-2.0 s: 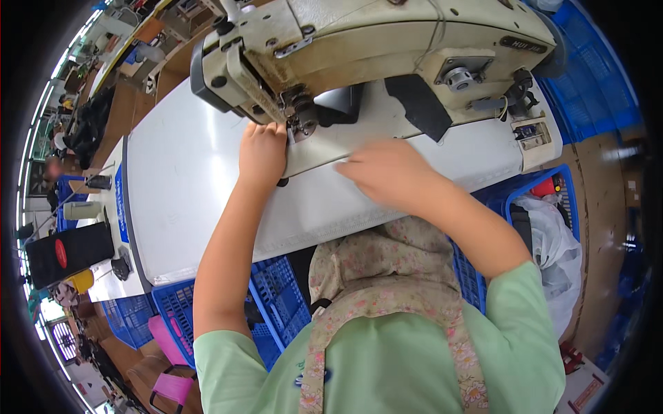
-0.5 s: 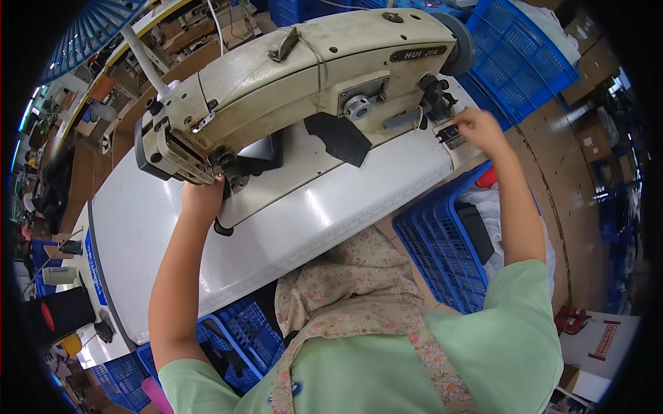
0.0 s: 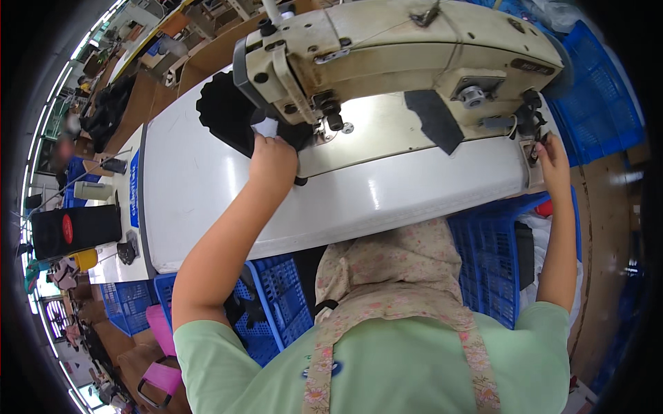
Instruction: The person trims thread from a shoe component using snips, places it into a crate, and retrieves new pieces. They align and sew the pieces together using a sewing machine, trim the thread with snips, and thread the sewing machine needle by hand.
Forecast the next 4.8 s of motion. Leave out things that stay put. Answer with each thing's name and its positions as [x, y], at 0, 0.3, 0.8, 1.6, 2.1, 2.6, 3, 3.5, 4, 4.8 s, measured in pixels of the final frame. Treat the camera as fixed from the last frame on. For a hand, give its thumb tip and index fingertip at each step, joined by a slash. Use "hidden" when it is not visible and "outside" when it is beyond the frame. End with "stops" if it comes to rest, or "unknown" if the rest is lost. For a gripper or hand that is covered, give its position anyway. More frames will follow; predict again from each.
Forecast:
black shoe upper: [236, 114] [234, 134] [231, 146] [220, 168] [215, 176] [215, 177] [215, 171] [181, 71] hidden hidden
black thread snips: [537, 150] [475, 159] [305, 148] [317, 157] [264, 153] [253, 156] [275, 166] [317, 176] [320, 169] [312, 173]
black shoe upper with strap: hidden hidden hidden hidden hidden hidden hidden [197, 310] [217, 294] [202, 303]
left hand: [285, 152]/[280, 143] [271, 184]/[265, 167] [270, 179]/[262, 158] [244, 212]/[255, 189] [243, 221]/[254, 196] [245, 222]/[254, 197] [241, 218]/[252, 192] [223, 83]/[222, 65] [235, 298]/[223, 294] [196, 326]/[200, 324]
right hand: [539, 146]/[539, 142] [474, 155]/[467, 142] [320, 157]/[310, 144] [314, 172]/[307, 147] [279, 163]/[264, 140] [262, 164]/[247, 139] [285, 175]/[272, 152] [322, 180]/[316, 158] [334, 170]/[330, 149] [324, 171]/[321, 153]

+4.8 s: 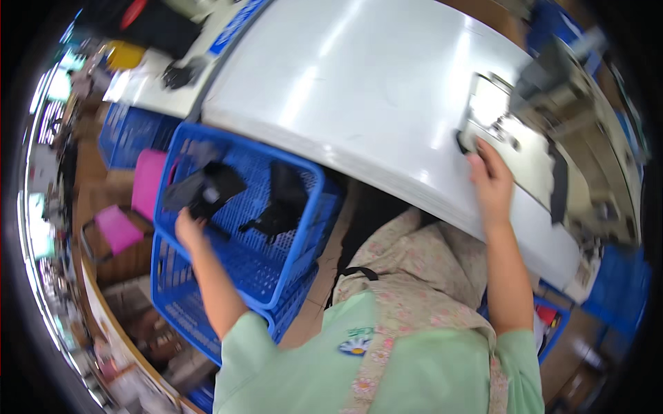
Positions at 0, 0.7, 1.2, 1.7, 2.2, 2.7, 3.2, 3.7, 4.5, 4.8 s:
black thread snips: [477, 153] [576, 266] [582, 262] stops
black shoe upper with strap: [205, 190] [293, 117] [297, 82] [304, 79] [359, 84] [449, 161] [455, 216] [516, 242] [513, 230] [466, 194]
flat black fabric panel: hidden hidden [520, 312] [516, 318] [525, 339] [512, 307] [467, 291] [494, 305] [545, 253] [514, 188]
left hand: [183, 211]/[187, 211] [191, 107]/[208, 99] [196, 81]/[213, 76] [197, 114]/[205, 111] [229, 126]/[239, 126] [304, 209]/[332, 193] [375, 291]/[381, 252] [338, 338]/[402, 322] [450, 169]/[480, 165] [432, 154]/[466, 148]
right hand: [466, 155]/[470, 138] [571, 263]/[574, 253] [515, 326]/[523, 324] [511, 331]/[517, 333] [533, 336]/[537, 335] [525, 267]/[524, 242] [475, 245]/[476, 210] [490, 261]/[489, 253] [501, 246]/[504, 229] [525, 156]/[525, 165]

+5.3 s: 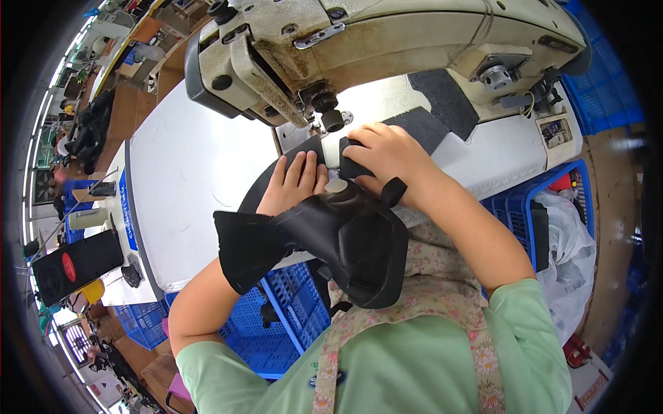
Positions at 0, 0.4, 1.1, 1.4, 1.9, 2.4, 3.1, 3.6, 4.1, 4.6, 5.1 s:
black shoe upper with strap: [321, 233] [320, 247] [319, 244] [321, 237] [321, 223] [319, 216] [323, 214] [320, 212] [319, 210] [318, 210] [329, 208]
flat black fabric panel: [402, 135] [392, 122] [384, 122] [387, 119] [380, 109] [378, 105] [384, 107] [385, 105] [383, 103] [382, 101] [374, 104]
left hand: [318, 200]/[320, 168] [314, 198]/[321, 172] [316, 195]/[323, 168] [316, 198]/[324, 167] [317, 185]/[321, 158] [315, 179]/[321, 150] [320, 183]/[323, 152] [319, 184]/[321, 155] [319, 184]/[321, 154] [318, 186]/[322, 153] [316, 174]/[319, 153]
right hand: [364, 181]/[355, 160] [352, 173]/[339, 153] [350, 169]/[339, 155] [349, 168]/[339, 154] [347, 155]/[335, 143] [344, 149]/[332, 137] [348, 152]/[337, 141] [345, 152]/[334, 143] [345, 153]/[331, 141] [343, 151]/[334, 140] [336, 192]/[361, 173]

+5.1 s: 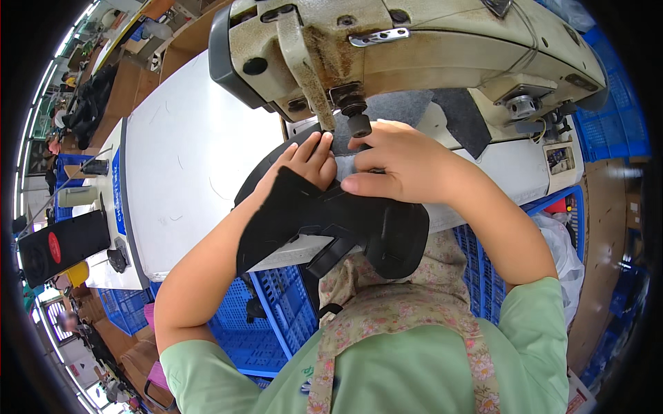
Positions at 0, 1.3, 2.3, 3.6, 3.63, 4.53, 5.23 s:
black shoe upper with strap: [331, 212] [323, 188] [317, 179] [310, 174] [311, 174] [259, 161] [257, 160]
flat black fabric panel: [392, 112] [380, 101] [381, 98] [379, 166] [380, 166] [372, 177] [370, 167]
left hand: [320, 175]/[325, 154] [309, 139]/[309, 124] [300, 140]/[303, 123] [329, 185]/[319, 168] [331, 189]/[319, 167] [239, 126]/[271, 122] [233, 124]/[270, 118]
right hand: [344, 198]/[368, 179] [323, 161]/[358, 156] [322, 156]/[360, 156] [345, 148]/[329, 157] [338, 162]/[327, 160] [349, 162]/[344, 133] [313, 79]/[312, 51]

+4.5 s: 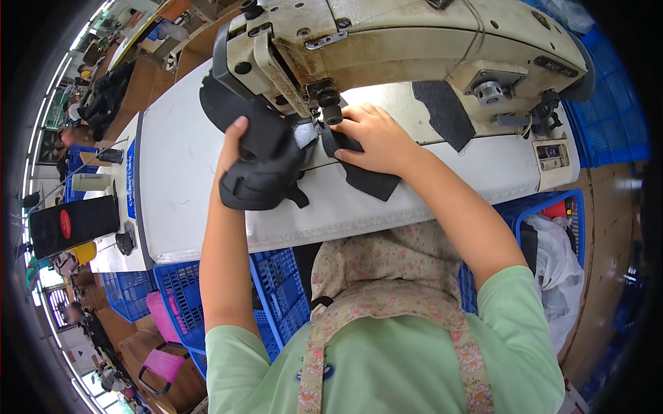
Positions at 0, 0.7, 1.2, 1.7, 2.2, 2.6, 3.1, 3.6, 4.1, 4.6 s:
black shoe upper with strap: [261, 150] [258, 148] [278, 161] [288, 164] [286, 160] [288, 157] [286, 151] [287, 160] [281, 156] [283, 146]
left hand: [244, 118]/[274, 117] [238, 116]/[273, 113] [300, 184]/[301, 148] [326, 191]/[320, 158] [326, 184]/[323, 157] [321, 174]/[298, 143] [332, 222]/[314, 151] [324, 209]/[323, 165] [324, 204]/[328, 166] [323, 195]/[327, 163]
right hand: [341, 154]/[338, 128] [314, 80]/[313, 56] [342, 144]/[337, 127] [350, 161]/[342, 138] unknown

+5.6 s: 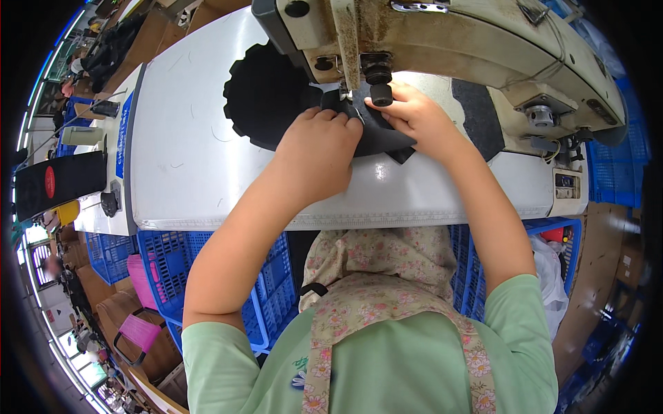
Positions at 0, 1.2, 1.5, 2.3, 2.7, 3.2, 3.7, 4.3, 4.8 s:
black shoe upper with strap: [300, 106] [297, 99] [301, 97] [300, 103] [296, 91] [296, 86] [294, 84] [292, 93] [293, 91]
flat black fabric panel: [383, 129] [384, 121] [377, 107] [371, 111] [370, 116] [363, 116] stops
left hand: [335, 156]/[347, 134] [328, 145]/[345, 113] [329, 152]/[347, 113] [333, 155]/[349, 117] [310, 149]/[342, 117] [299, 141]/[336, 116] [307, 135]/[337, 106] [315, 142]/[337, 108] [303, 146]/[334, 119]
right hand: [390, 118]/[373, 104] [405, 132]/[381, 108] [413, 131]/[387, 115] [399, 125]/[378, 115] [384, 143]/[369, 127] [372, 148]/[360, 128] [377, 135]/[363, 116] [382, 128]/[360, 112] [380, 132]/[361, 121]

